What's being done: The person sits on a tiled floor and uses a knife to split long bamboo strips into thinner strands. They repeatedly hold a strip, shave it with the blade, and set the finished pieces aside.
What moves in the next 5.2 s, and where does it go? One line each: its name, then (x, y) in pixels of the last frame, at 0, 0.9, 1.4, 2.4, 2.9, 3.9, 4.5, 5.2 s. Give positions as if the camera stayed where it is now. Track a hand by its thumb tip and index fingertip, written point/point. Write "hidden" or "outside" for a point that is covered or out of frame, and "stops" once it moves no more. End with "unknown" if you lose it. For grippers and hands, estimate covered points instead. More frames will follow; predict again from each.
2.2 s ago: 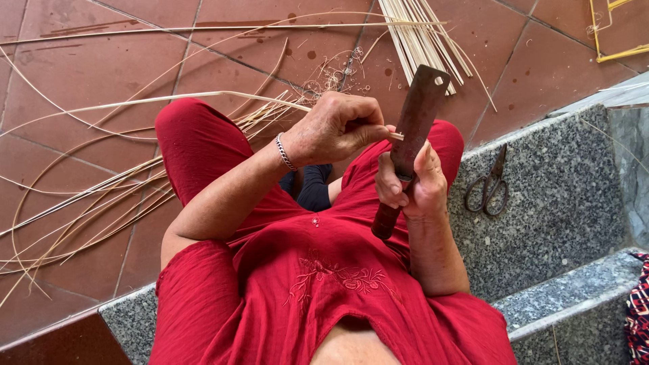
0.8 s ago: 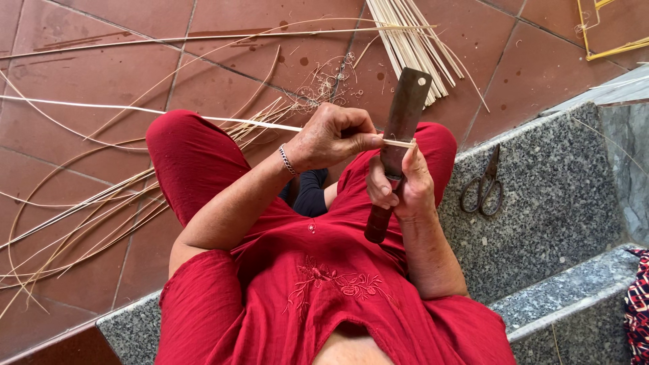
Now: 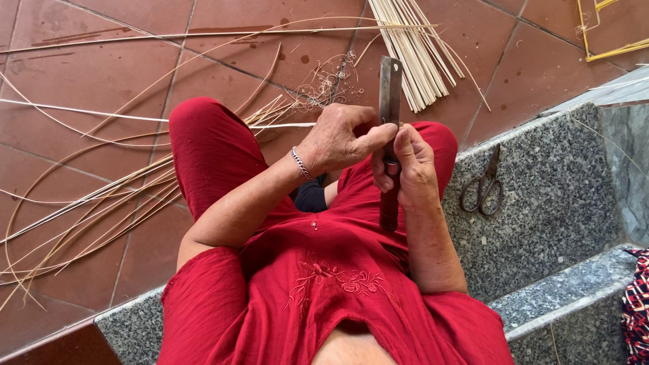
cleaver knife with wooden handle: (389, 122) (404, 272) (451, 247) (540, 201) (510, 130) (495, 105) (425, 138) (402, 115)
long bamboo strip: (289, 125) (306, 164) (318, 193) (406, 262) (386, 194) (367, 145) (371, 115) (380, 115)
left hand: (388, 129)/(371, 135) (359, 240)/(374, 233) (367, 305)/(384, 296) (394, 265)/(375, 234) (378, 189)/(365, 178) (365, 143)/(353, 141) (363, 115)/(348, 114) (368, 117)/(356, 118)
right hand: (407, 133)/(383, 140) (457, 272)/(381, 269) (464, 345)/(415, 359) (558, 230)/(458, 221) (547, 138)/(489, 119) (522, 102)/(492, 95) (449, 142)/(411, 122) (418, 119)/(390, 118)

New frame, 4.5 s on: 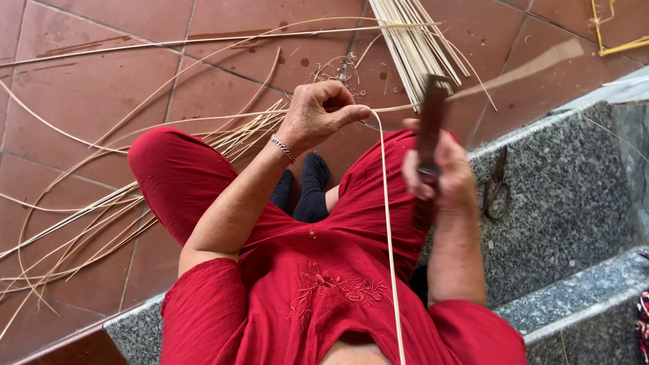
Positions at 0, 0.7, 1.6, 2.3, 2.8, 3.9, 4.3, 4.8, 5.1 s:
cleaver knife with wooden handle: (429, 137) (406, 112) (395, 92) (399, 86) (402, 85) (346, 338) (351, 349) (476, 207) (474, 155)
long bamboo strip: (373, 113) (383, 112) (352, 102) (321, 98) (318, 81) (330, 299) (324, 313) (389, 229) (366, 191)
left hand: (366, 112)/(350, 111) (370, 115)/(358, 115) (339, 103)/(327, 102) (316, 99)/(298, 102) (303, 88)/(297, 88) (346, 296)/(335, 271) (336, 316)/(324, 277) (379, 230)/(349, 213) (355, 192)/(337, 183)
right hand: (455, 143)/(415, 120) (422, 117)/(393, 116) (411, 82)/(387, 80) (414, 71)/(393, 77) (416, 73)/(389, 73) (413, 321)/(349, 292) (418, 353)/(349, 318) (494, 232)/(433, 205) (500, 169)/(445, 153)

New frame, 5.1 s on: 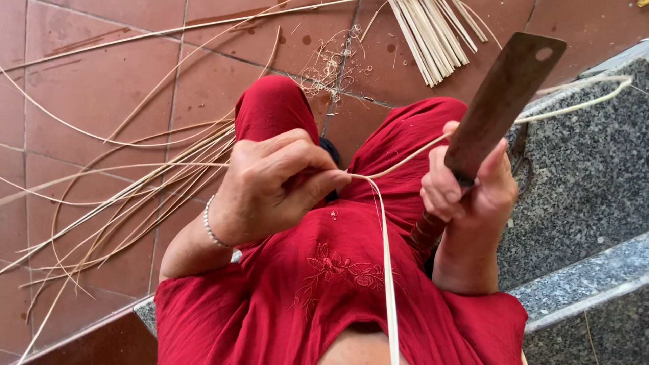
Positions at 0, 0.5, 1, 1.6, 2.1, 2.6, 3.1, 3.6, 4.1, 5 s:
cleaver knife with wooden handle: (482, 132) (472, 86) (479, 70) (353, 106) (362, 89) (386, 58) (403, 49) (395, 47) (344, 84) (322, 260)
long bamboo strip: (360, 177) (346, 135) (334, 110) (340, 102) (328, 92) (325, 64) (315, 50) (315, 31) (323, 84) (269, 230)
left hand: (346, 180)/(326, 170) (336, 136)/(327, 129) (324, 113)/(321, 109) (333, 102)/(318, 106) (315, 93)/(308, 95) (313, 67)/(308, 63) (304, 51)/(301, 48) (302, 39)/(302, 39) (319, 87)/(317, 84) (255, 206)/(242, 194)
right hand: (512, 147)/(449, 131) (499, 84)/(459, 82) (504, 56)/(473, 57) (374, 99)/(338, 98) (381, 84)/(348, 86) (405, 44)/(375, 46) (418, 36)/(392, 39) (415, 34)/(383, 29) (372, 79)/(330, 79) (380, 262)/(311, 241)

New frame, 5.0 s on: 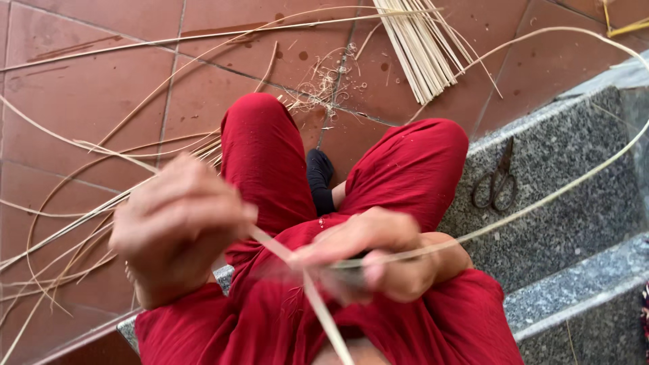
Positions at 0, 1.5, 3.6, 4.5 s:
cleaver knife with wooden handle: (324, 272) (435, 62) (298, 186) (387, 102)
long bamboo strip: (272, 243) (297, 103) hidden (144, 44)
left hand: (257, 220)/(244, 209) (276, 112)/(276, 110) unknown
right hand: (382, 272)/(313, 254) (451, 56)/(412, 44) (323, 183)/(298, 137) (396, 93)/(374, 86)

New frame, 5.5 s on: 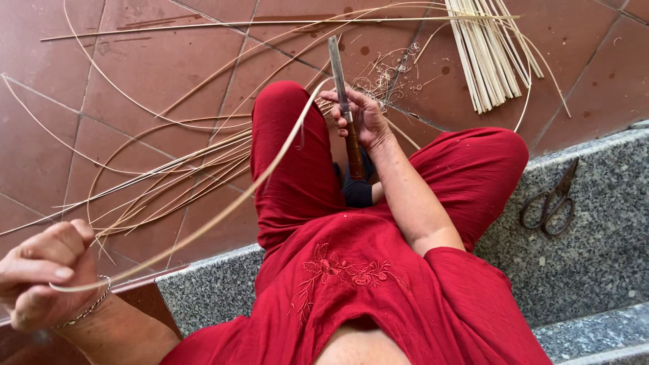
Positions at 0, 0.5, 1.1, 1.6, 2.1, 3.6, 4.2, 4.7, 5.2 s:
cleaver knife with wooden handle: (344, 101) (430, 59) (426, 99) (366, 134) (359, 140) (387, 120) (420, 101) (377, 118) (366, 132)
long bamboo strip: (248, 193) (298, 60) (391, 96) (394, 103) (392, 106) (352, 141) (344, 139) (355, 124) (379, 118)
left hand: (47, 295)/(65, 271) (100, 208)/(95, 197) (360, 116)/(362, 105) (352, 137)/(356, 129) (340, 159)/(340, 154) (293, 187)/(293, 182) (247, 195)/(249, 189) (341, 142)/(343, 124) (346, 143)/(349, 138)
right hand: (352, 87)/(328, 92) (442, 62)/(423, 28) (427, 113)/(414, 72) (371, 142)/(366, 123) (366, 148)/(364, 132) (392, 128)/(388, 116) (420, 108)/(418, 97) (379, 128)/(385, 110) (373, 139)/(373, 120)

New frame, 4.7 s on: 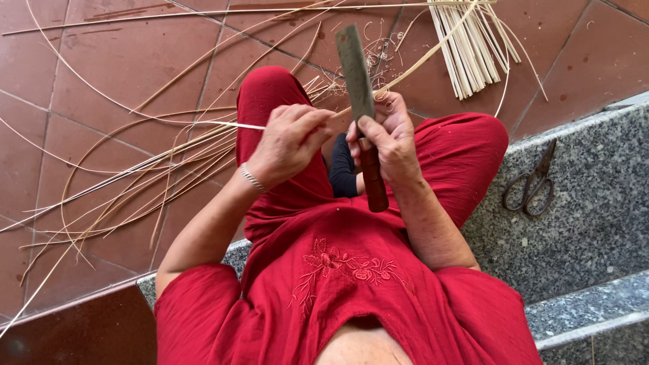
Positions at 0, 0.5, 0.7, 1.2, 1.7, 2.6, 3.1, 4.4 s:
cleaver knife with wooden handle: (362, 106) (351, 122) (356, 117) (383, 102) (413, 88) (403, 99) (471, 96) (354, 123)
long bamboo strip: (340, 114) (364, 106) (341, 124) (346, 122) (348, 123) (349, 120) (305, 95) (338, 111)
left hand: (326, 133)/(327, 114) (332, 133)/(334, 128) (328, 137)/(329, 133) (302, 154)/(305, 148) (282, 160)/(287, 150) (305, 143)/(305, 138) (287, 116)/(290, 110) (326, 125)/(328, 111)
right hand: (364, 116)/(370, 97) (359, 129)/(358, 108) (364, 125)/(363, 112) (389, 113)/(391, 102) (414, 98)/(418, 89) (413, 107)/(416, 96) (474, 91)/(463, 78) (361, 125)/(353, 107)

